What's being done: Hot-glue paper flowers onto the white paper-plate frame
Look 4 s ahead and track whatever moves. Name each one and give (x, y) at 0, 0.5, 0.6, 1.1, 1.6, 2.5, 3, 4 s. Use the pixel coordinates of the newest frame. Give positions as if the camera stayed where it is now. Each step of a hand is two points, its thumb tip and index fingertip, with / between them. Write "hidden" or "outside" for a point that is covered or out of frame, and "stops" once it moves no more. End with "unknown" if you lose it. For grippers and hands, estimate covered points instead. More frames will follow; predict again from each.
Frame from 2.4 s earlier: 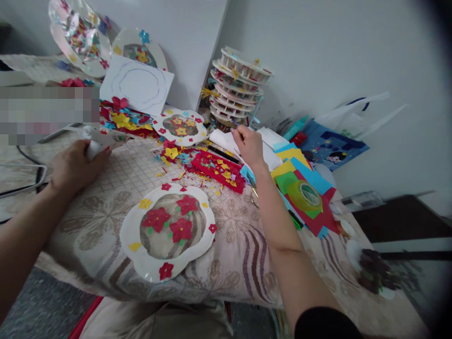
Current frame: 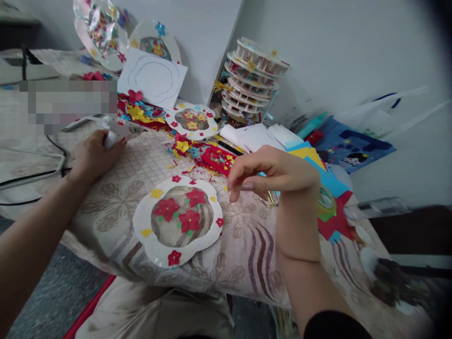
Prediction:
white hot glue gun: (117, 131) (116, 129) (116, 129) (115, 130) (115, 130) (115, 129) (134, 157) (190, 235)
tiny paper flower: hidden hidden hidden hidden hidden (223, 146) (229, 179) (228, 202)
right hand: (246, 187)/(234, 192) (264, 115)/(270, 111) (248, 127)/(249, 127) (226, 156)/(223, 157) (226, 156)/(224, 158) (223, 151)/(223, 146) (230, 183)/(229, 179) (232, 210)/(229, 204)

